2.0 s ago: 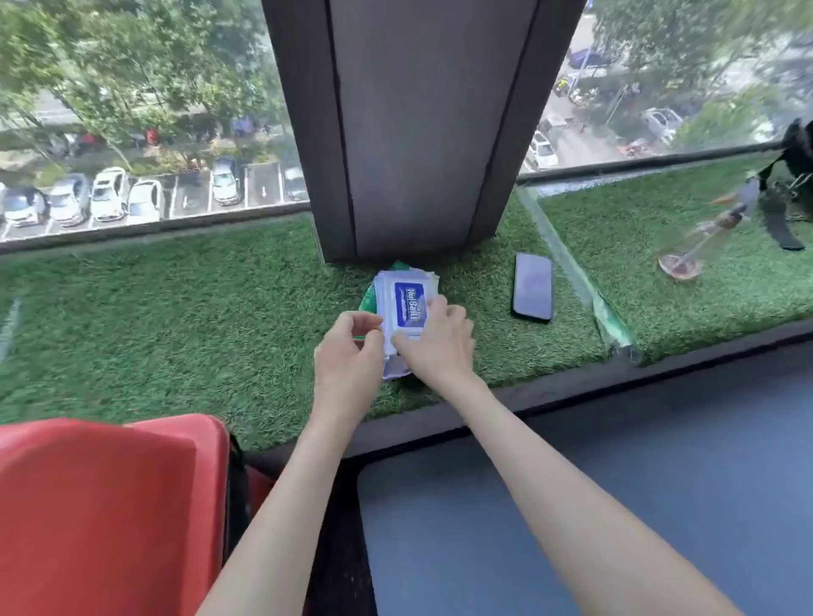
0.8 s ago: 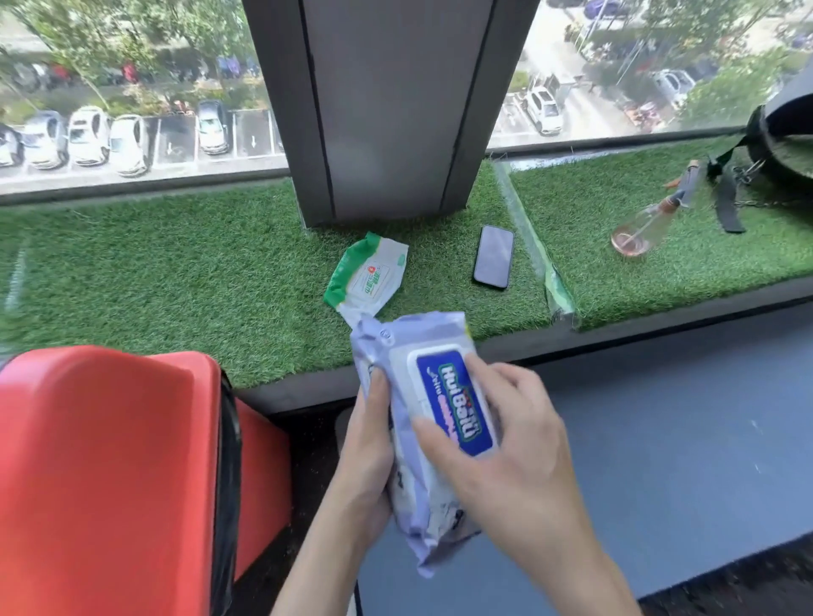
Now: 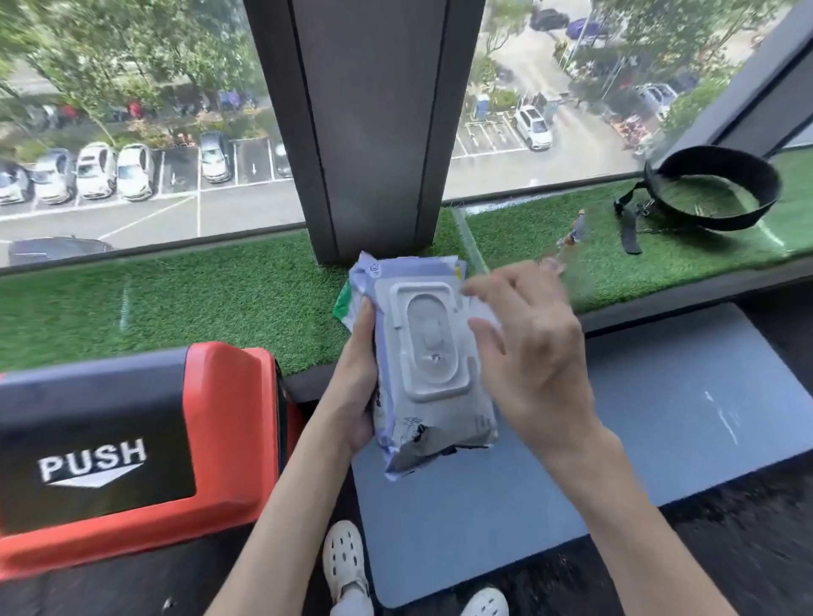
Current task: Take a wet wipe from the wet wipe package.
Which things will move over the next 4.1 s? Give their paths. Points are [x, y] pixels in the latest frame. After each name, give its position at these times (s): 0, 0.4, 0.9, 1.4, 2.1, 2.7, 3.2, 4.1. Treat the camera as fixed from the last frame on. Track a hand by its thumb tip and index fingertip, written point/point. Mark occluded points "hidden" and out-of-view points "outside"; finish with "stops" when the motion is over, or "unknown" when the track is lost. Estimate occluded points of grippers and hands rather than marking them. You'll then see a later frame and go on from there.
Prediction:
purple wet wipe package: [426, 365] [476, 462] [561, 506] [605, 563] [583, 562] [585, 568] [570, 562] [569, 555]
left hand: [377, 291]/[425, 306] [408, 370]/[485, 380] [505, 390]/[579, 408] [538, 430]/[602, 427] [517, 441]/[577, 435] [559, 459]/[573, 426] [533, 448]/[549, 426] [499, 445]/[562, 436]
right hand: [481, 325]/[472, 287] [505, 505]/[496, 456] [644, 502]/[657, 536] [665, 398]/[696, 447] [632, 536]/[647, 564] [668, 567]/outside [594, 575]/[647, 589] [658, 550]/outside

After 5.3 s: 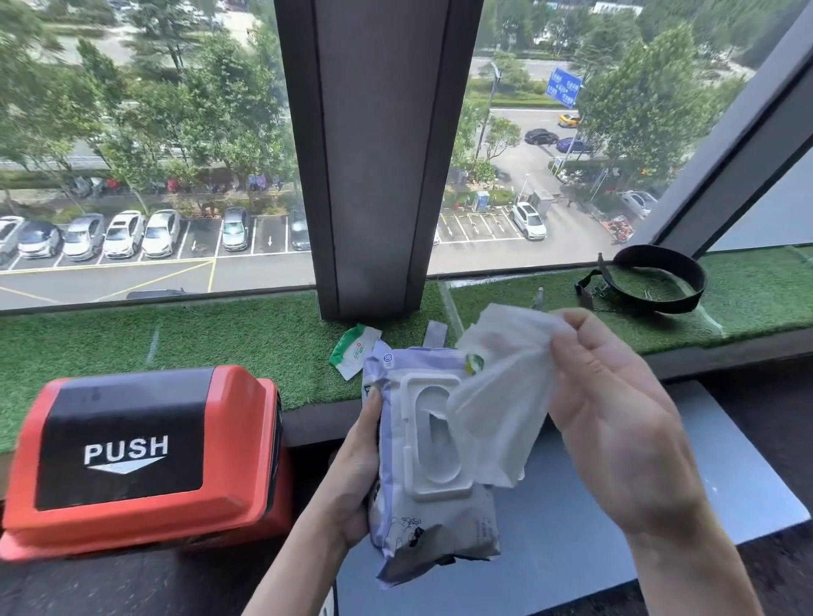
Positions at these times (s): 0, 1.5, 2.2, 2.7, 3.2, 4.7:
purple wet wipe package: [429, 457] [407, 406] [402, 379] [374, 358] [360, 351] [366, 403]
white wet wipe: [502, 387] [432, 410] [444, 366] [393, 360] [376, 351] [387, 479]
left hand: [379, 387]/[439, 401] [365, 346]/[426, 360] [355, 334]/[409, 351] [356, 330]/[376, 343] [361, 344]/[362, 346] [378, 482]/[376, 473]
right hand: [556, 331]/[527, 332] [421, 392]/[412, 364] [417, 359]/[434, 341] [374, 354]/[379, 352] [365, 348]/[365, 350] [395, 472]/[393, 478]

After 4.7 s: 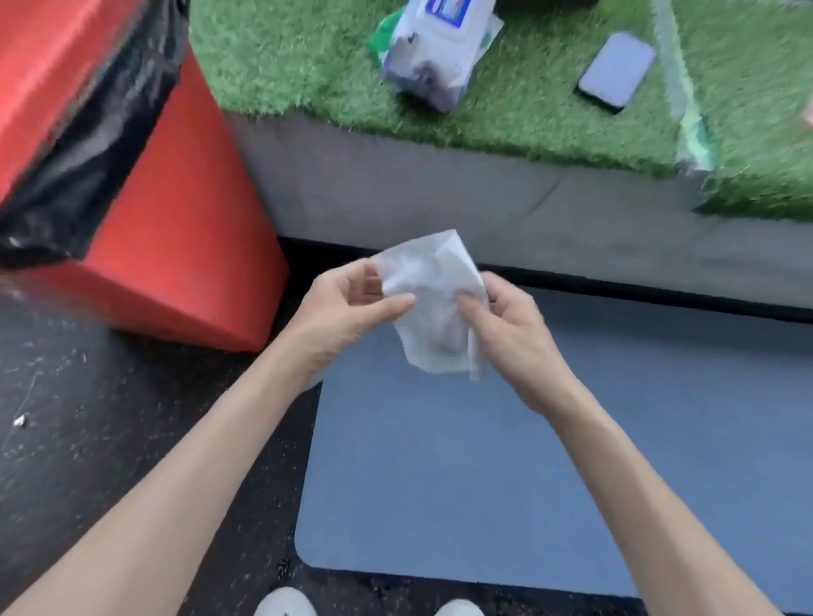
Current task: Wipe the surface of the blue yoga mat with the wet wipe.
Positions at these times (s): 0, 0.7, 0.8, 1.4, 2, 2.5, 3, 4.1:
white wet wipe: [434, 301] [377, 339] [375, 343] [370, 352] [380, 287] [358, 270] [350, 274] [348, 294]
left hand: [411, 299]/[411, 278] [349, 325]/[362, 331] [348, 328]/[360, 333] [361, 353]/[351, 337] [341, 333]/[340, 318] [330, 327]/[334, 310] stops
right hand: [460, 294]/[449, 305] [404, 332]/[392, 326] [403, 337]/[389, 337] [380, 358]/[378, 351] [382, 289]/[378, 291] [365, 271]/[361, 272] [355, 272]/[358, 275] [352, 288]/[347, 286]

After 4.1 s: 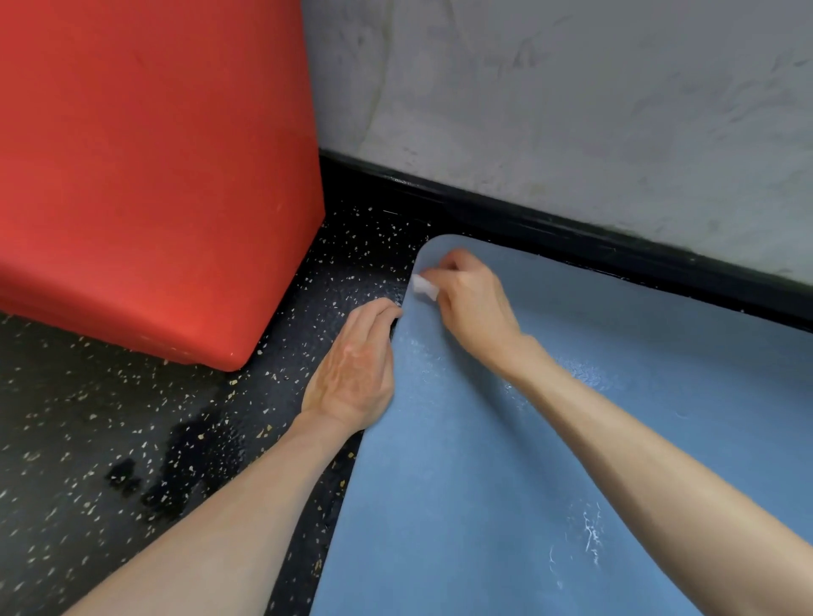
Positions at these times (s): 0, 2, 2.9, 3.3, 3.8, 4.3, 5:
white wet wipe: [426, 286] [359, 515] [343, 549] outside outside outside outside
left hand: [379, 342]/[395, 313] [375, 338]/[396, 310] [405, 355]/[394, 323] [393, 460]/[399, 408] [376, 487]/[390, 427] [377, 490]/[392, 434] [378, 488]/[392, 437]
right hand: [438, 275]/[425, 270] [380, 520]/[364, 508] [366, 541]/[353, 530] outside outside outside outside

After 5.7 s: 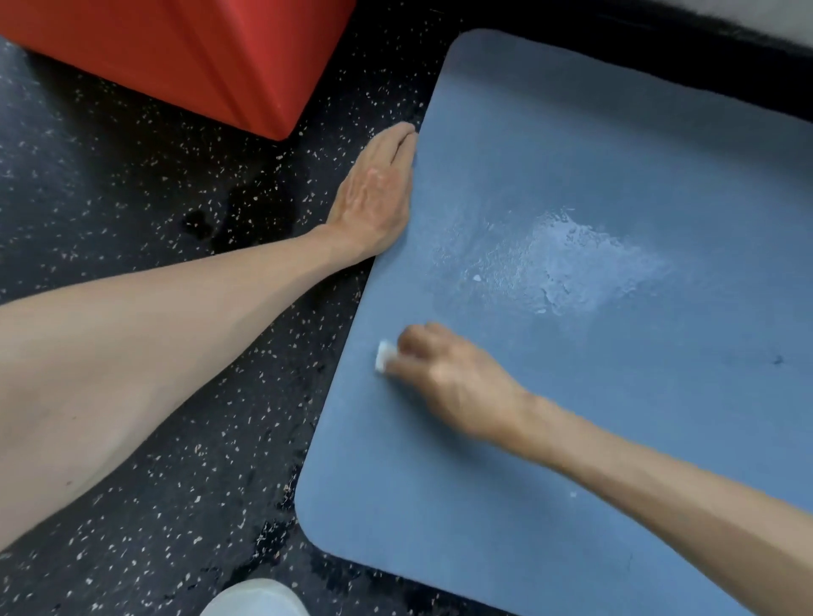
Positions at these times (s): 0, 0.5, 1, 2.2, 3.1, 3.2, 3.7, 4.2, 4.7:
white wet wipe: [386, 357] [436, 232] [468, 142] [501, 91] [518, 77] [507, 110] [486, 184] [488, 167] [493, 155]
left hand: [393, 172]/[405, 136] [420, 116]/[428, 96] [427, 112]/[436, 73] [444, 112]/[455, 86] stops
right hand: [418, 366]/[399, 365] [456, 237]/[437, 234] [487, 136]/[484, 147] [537, 104]/[508, 99] [541, 66]/[527, 81] [538, 122]/[520, 125] [508, 177]/[499, 192] [505, 155]/[497, 166] [514, 150]/[503, 158]

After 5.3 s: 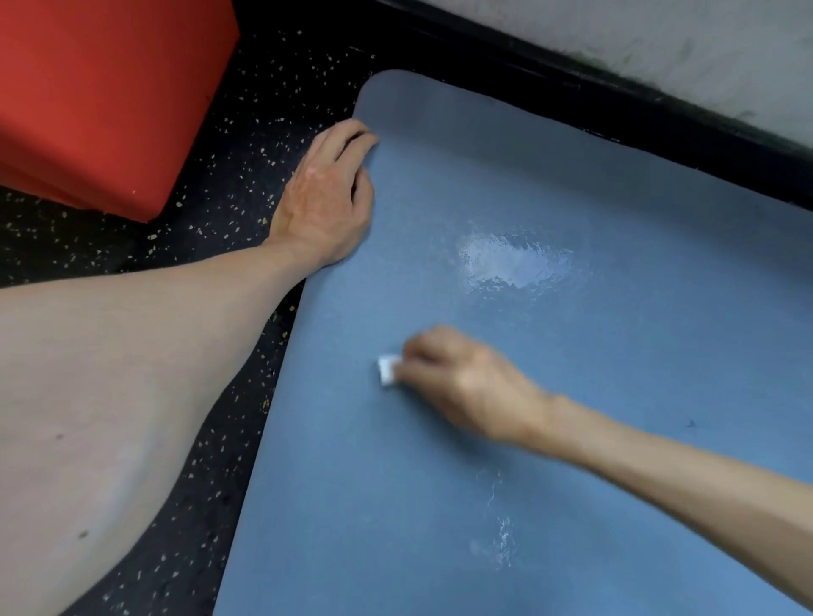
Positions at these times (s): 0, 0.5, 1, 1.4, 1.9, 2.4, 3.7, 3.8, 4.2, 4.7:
white wet wipe: [389, 370] [416, 318] [382, 453] [364, 508] outside outside [412, 589] [435, 447] [462, 393] [479, 340]
left hand: [359, 166]/[368, 134] [362, 167]/[371, 136] [367, 199]/[369, 174] [360, 402]/[379, 356] [360, 406]/[382, 355] [365, 417]/[389, 357] [356, 417]/[377, 363] [354, 403]/[374, 355] [383, 346]/[390, 318] [430, 263]/[428, 256]
right hand: [414, 360]/[399, 361] [436, 319]/[426, 314] [398, 460]/[393, 446] [362, 530]/[381, 509] outside outside [431, 599]/[423, 566] [455, 448]/[446, 433] [489, 391]/[473, 382] [502, 357]/[484, 344]

